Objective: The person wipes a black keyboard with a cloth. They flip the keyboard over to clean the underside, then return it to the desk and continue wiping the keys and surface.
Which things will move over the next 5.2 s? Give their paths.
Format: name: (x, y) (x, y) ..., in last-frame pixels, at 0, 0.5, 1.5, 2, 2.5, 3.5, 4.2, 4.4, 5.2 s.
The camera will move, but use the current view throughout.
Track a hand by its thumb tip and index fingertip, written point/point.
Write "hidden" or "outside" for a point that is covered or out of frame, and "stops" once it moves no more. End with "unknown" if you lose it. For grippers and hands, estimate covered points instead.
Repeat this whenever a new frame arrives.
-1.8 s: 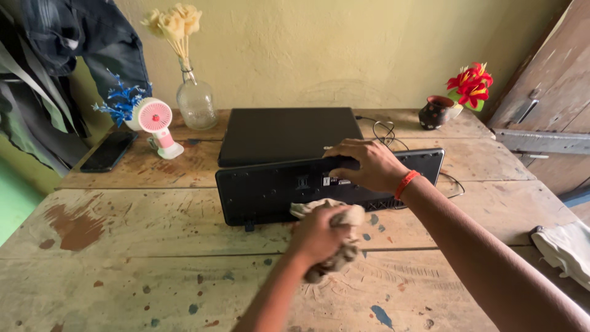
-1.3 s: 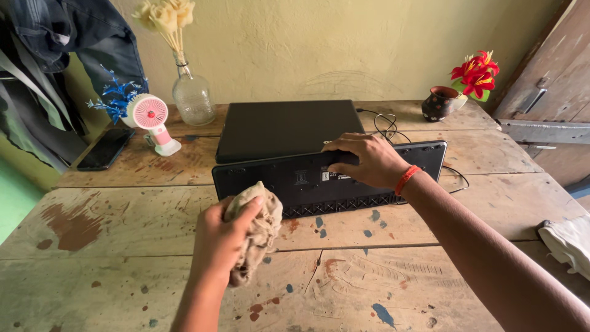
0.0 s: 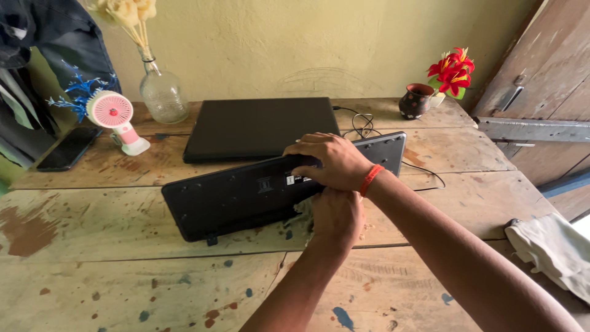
black keyboard: (293, 187) (293, 184) (288, 182) (291, 180) (291, 168) (281, 196) (278, 204) stops
beige cloth rag: (312, 214) (293, 214) (244, 223) (284, 216) (172, 253) (159, 247) (177, 213) (212, 217) (198, 220)
left hand: (355, 199)/(352, 199) (297, 209)/(299, 207) (268, 223)/(265, 202) (304, 216)/(307, 205) (160, 187)/(198, 206) (170, 202)/(168, 196) (185, 182)/(177, 168) (222, 198)/(223, 189) (232, 198)/(241, 199)
right hand: (295, 174)/(288, 153) (295, 172)/(289, 149) (281, 166)/(281, 145) (285, 165)/(284, 146) (287, 166)/(285, 149) (282, 226)/(272, 215) (275, 237)/(276, 222) (274, 209)/(274, 188) (275, 210)/(276, 183)

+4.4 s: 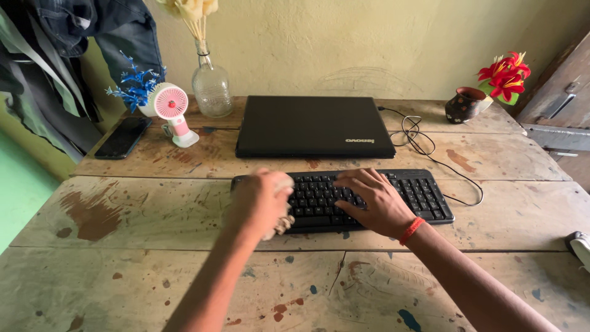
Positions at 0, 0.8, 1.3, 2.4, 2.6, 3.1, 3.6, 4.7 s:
beige cloth rag: (277, 210) (259, 213) (261, 210) (252, 210) (251, 208) (250, 209) (253, 206) (262, 198)
left hand: (287, 192)/(287, 184) (291, 193)/(299, 195) (291, 189)/(297, 195) (283, 187)/(285, 183) (287, 189)/(290, 191) (278, 191)/(283, 195) (292, 176)/(295, 179) (298, 185)/(299, 186)
right hand: (339, 205)/(338, 184) (338, 206)/(338, 180) (338, 206)/(337, 180) (356, 195)/(363, 170) stops

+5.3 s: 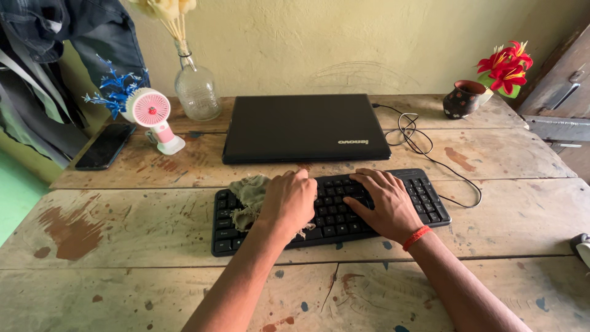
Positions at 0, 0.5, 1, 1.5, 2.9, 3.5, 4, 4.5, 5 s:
beige cloth rag: (258, 201) (266, 200) (277, 196) (284, 195) (190, 237) (189, 235) (205, 232) (215, 230) (211, 223)
left hand: (300, 193)/(302, 196) (309, 189)/(308, 193) (319, 185)/(320, 188) (333, 183)/(332, 184) (220, 204)/(222, 200) (227, 200)/(228, 203) (241, 203)/(244, 203) (249, 203)/(252, 203) (257, 200)/(261, 199)

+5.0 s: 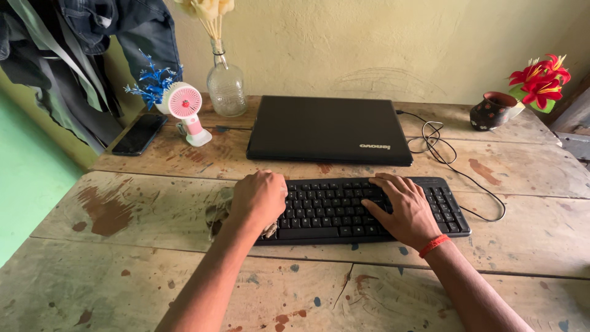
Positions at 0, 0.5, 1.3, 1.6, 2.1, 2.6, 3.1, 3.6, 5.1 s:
beige cloth rag: (232, 212) (241, 212) (241, 200) (230, 199) (240, 196) (240, 198) (208, 197) (245, 195) (188, 183)
left hand: (277, 194)/(280, 194) (290, 195)/(293, 194) (290, 185)/(291, 175) (272, 183)/(275, 179) (279, 180)/(284, 173) (280, 185)/(285, 181) (245, 177)/(254, 172) (292, 176)/(296, 180) (229, 172)/(233, 172)

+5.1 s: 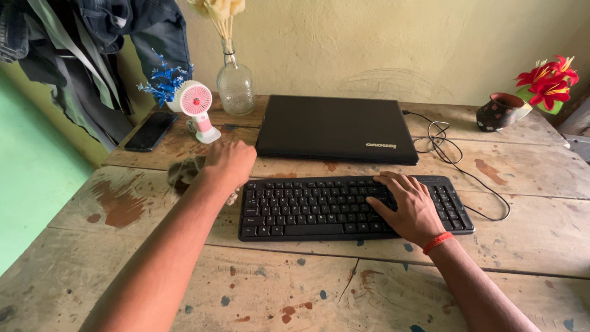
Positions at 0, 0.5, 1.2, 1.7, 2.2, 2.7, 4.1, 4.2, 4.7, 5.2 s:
beige cloth rag: (195, 177) (194, 197) (224, 208) (223, 213) (226, 216) (229, 216) (269, 198) (280, 197) (296, 198) (269, 207)
left hand: (236, 167)/(240, 167) (230, 184)/(233, 184) (249, 179)/(247, 178) (248, 180)/(246, 179) (250, 182)/(247, 181) (257, 190)/(255, 185) (328, 195)/(326, 193) (339, 196)/(339, 195) (334, 196)/(340, 198) (299, 202)/(306, 203)

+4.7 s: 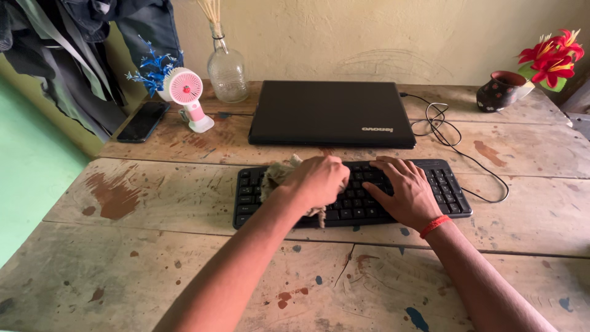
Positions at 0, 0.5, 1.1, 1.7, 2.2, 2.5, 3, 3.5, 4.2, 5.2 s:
beige cloth rag: (289, 185) (262, 195) (243, 205) (237, 212) (251, 199) (248, 198) (252, 200) (262, 195) (290, 193) (262, 198)
left hand: (327, 182)/(334, 185) (292, 189)/(299, 190) (268, 192)/(272, 192) (259, 193)/(267, 195) (278, 185)/(282, 194) (273, 184)/(277, 191) (272, 191)/(276, 193) (313, 195)/(315, 193) (344, 192)/(350, 192) (280, 186)/(283, 187)
right hand: (366, 186)/(375, 162) (365, 186)/(374, 163) (364, 187)/(374, 164) (364, 186)/(372, 163) (364, 187)/(373, 164) (365, 187)/(373, 163) (365, 187)/(374, 163) (364, 187)/(374, 164) (366, 189)/(372, 162) (351, 224)/(370, 159)

